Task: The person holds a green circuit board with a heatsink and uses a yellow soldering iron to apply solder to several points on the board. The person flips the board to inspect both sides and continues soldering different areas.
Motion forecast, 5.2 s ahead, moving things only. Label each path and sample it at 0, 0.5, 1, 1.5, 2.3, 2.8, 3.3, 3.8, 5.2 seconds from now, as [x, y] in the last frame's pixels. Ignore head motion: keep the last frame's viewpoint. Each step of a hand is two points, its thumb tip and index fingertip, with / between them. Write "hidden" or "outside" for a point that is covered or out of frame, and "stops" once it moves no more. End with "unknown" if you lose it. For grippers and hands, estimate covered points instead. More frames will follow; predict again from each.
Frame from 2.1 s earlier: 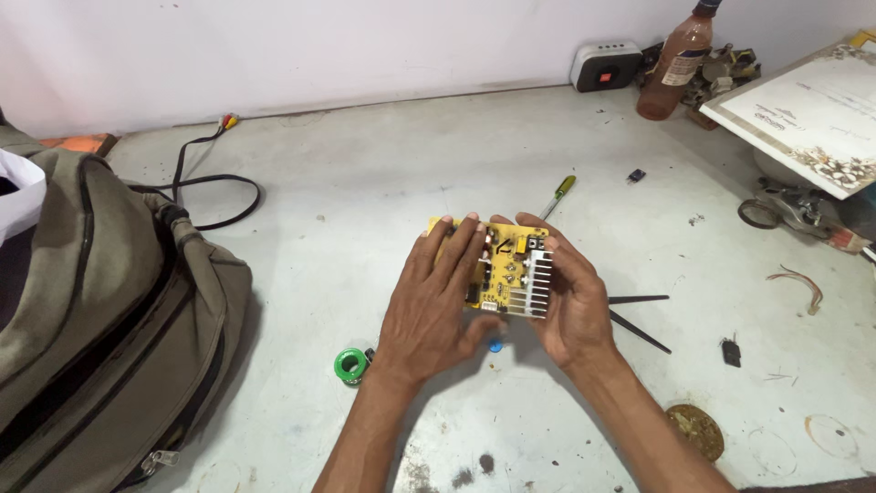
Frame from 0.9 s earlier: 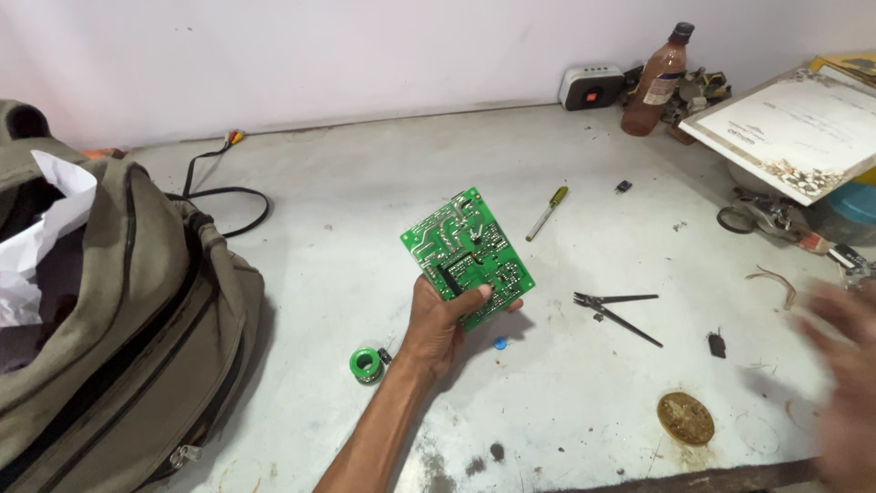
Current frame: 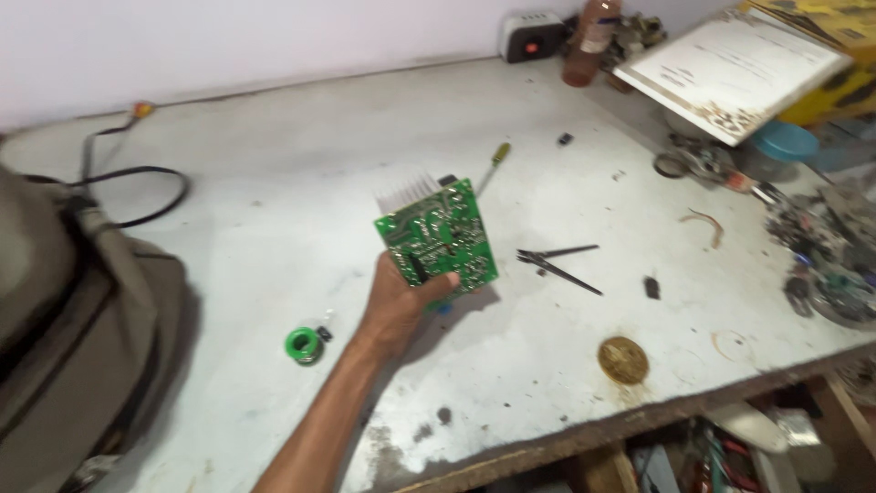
yellow soldering iron: hidden [760, 384] [758, 408] [750, 420] [708, 414] [583, 339] [567, 338] [569, 330] [578, 325]
right hand: [840, 352]/[846, 340] [812, 393]/[822, 391] [807, 405]/[812, 408] [801, 418]/[812, 422] [758, 411]/[753, 403] [600, 354]/[604, 341] [575, 350]/[578, 335] [576, 342]/[580, 327] [594, 332]/[595, 313]

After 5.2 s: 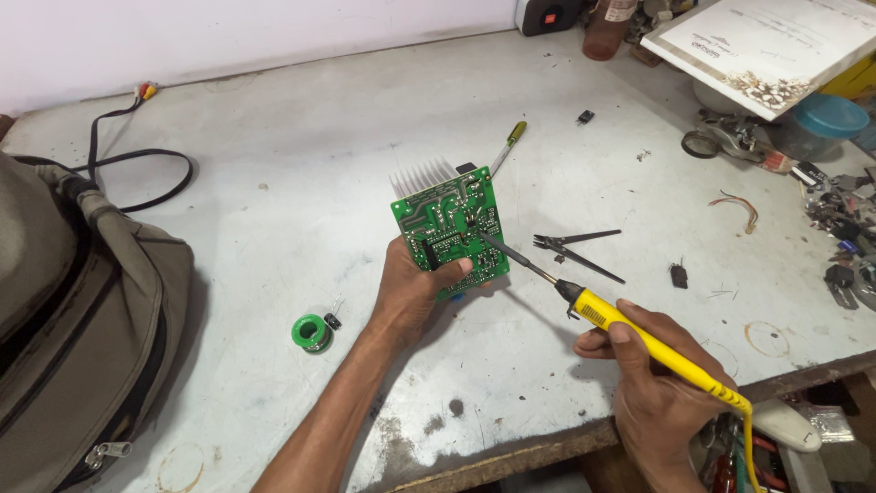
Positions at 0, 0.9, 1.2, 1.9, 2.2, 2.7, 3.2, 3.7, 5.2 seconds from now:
green and yellow circuit board with heatsink: [449, 233] [448, 233] [447, 231] [447, 232] [447, 232] [447, 232] [447, 229] [472, 231] [480, 242]
yellow soldering iron: [604, 315] [604, 316] [598, 320] [597, 323] [596, 324] [608, 325] [711, 347] [827, 441] [740, 420]
right hand: [621, 324]/[622, 302] [621, 327]/[624, 303] [611, 331]/[616, 315] [606, 334]/[612, 321] [607, 335]/[613, 323] [629, 339]/[630, 322] [752, 364]/[737, 350] outside [787, 402]/[777, 415]

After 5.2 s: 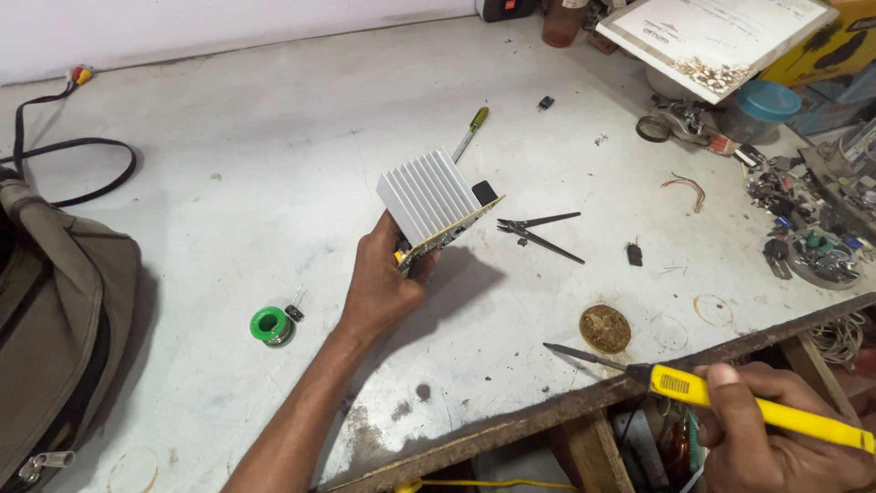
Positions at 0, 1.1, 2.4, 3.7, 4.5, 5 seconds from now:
green and yellow circuit board with heatsink: [443, 227] [468, 265] [418, 214] stops
yellow soldering iron: [688, 388] [728, 382] [546, 311] [539, 315] stops
left hand: [437, 260]/[434, 216] [454, 260]/[452, 233] [442, 246]/[442, 222] stops
right hand: [729, 368]/[721, 381] [756, 353]/[731, 360] [563, 322]/[562, 305] [552, 329]/[551, 311] [553, 319]/[552, 306] [554, 319]/[552, 306]

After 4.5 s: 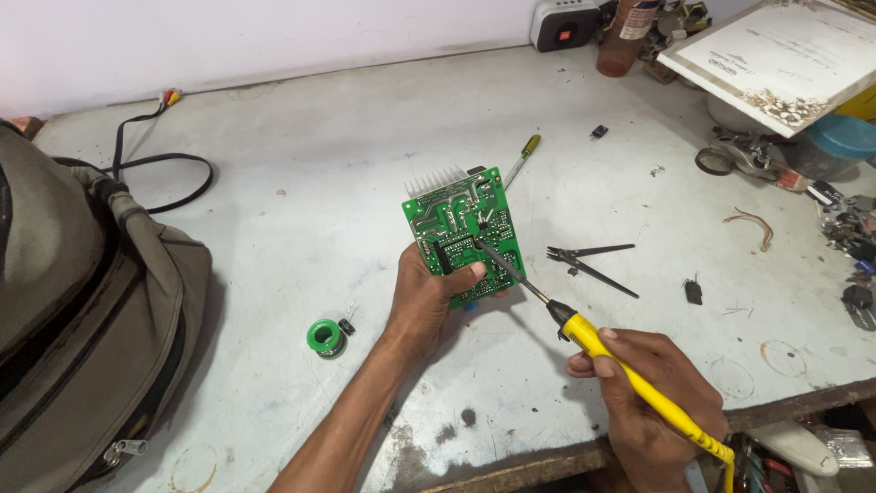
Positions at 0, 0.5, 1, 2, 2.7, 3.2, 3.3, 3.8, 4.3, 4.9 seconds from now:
green and yellow circuit board with heatsink: [464, 237] [463, 237] [464, 236] [462, 236] [462, 236] [462, 237] [462, 237] [478, 235] [509, 289] [515, 294]
yellow soldering iron: [589, 338] [587, 340] [589, 342] [591, 343] [591, 337] [617, 346] [634, 344] [686, 330] [703, 326] [705, 328]
left hand: [483, 270]/[489, 248] [483, 269]/[485, 247] [482, 270]/[483, 245] [482, 270]/[484, 246] [482, 270]/[485, 245] [483, 270]/[485, 245] [481, 269]/[483, 245] [482, 270]/[470, 225] [496, 292]/[491, 241] [496, 288]/[505, 271]
right hand: [603, 350]/[602, 336] [603, 350]/[602, 336] [605, 352]/[605, 337] [608, 353]/[607, 339] [607, 348]/[606, 333] [647, 361]/[642, 342] [670, 364]/[657, 348] [729, 344]/[704, 333] [745, 345]/[725, 330] [748, 344]/[726, 329]

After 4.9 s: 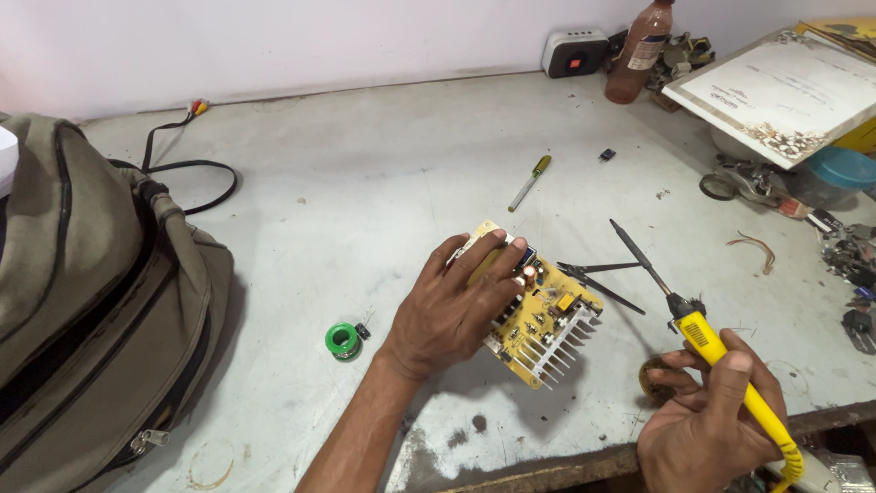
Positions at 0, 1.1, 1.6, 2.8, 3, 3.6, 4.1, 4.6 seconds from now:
green and yellow circuit board with heatsink: [526, 301] [532, 307] [520, 298] [462, 249] stops
yellow soldering iron: [704, 340] [702, 340] [697, 340] [592, 348] stops
left hand: [508, 296]/[516, 279] [534, 303]/[526, 310] [519, 302]/[541, 287] [483, 276]/[493, 257] stops
right hand: [743, 355]/[723, 341] [740, 355]/[725, 339] [735, 354]/[717, 339] [601, 366]/[604, 339] [600, 362]/[603, 336] stops

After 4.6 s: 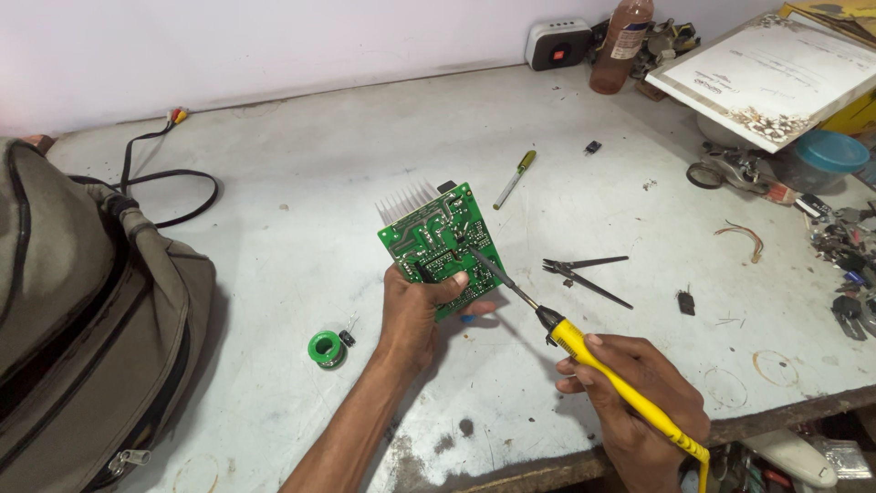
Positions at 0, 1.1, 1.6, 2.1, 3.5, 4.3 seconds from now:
yellow soldering iron: [576, 342] [579, 342] [581, 346] [571, 347] [568, 346] [621, 344]
right hand: [585, 359]/[585, 340] [586, 360]/[586, 340] [590, 367]/[586, 341] [577, 366]/[581, 340] [574, 366]/[576, 339] [645, 360]/[640, 339]

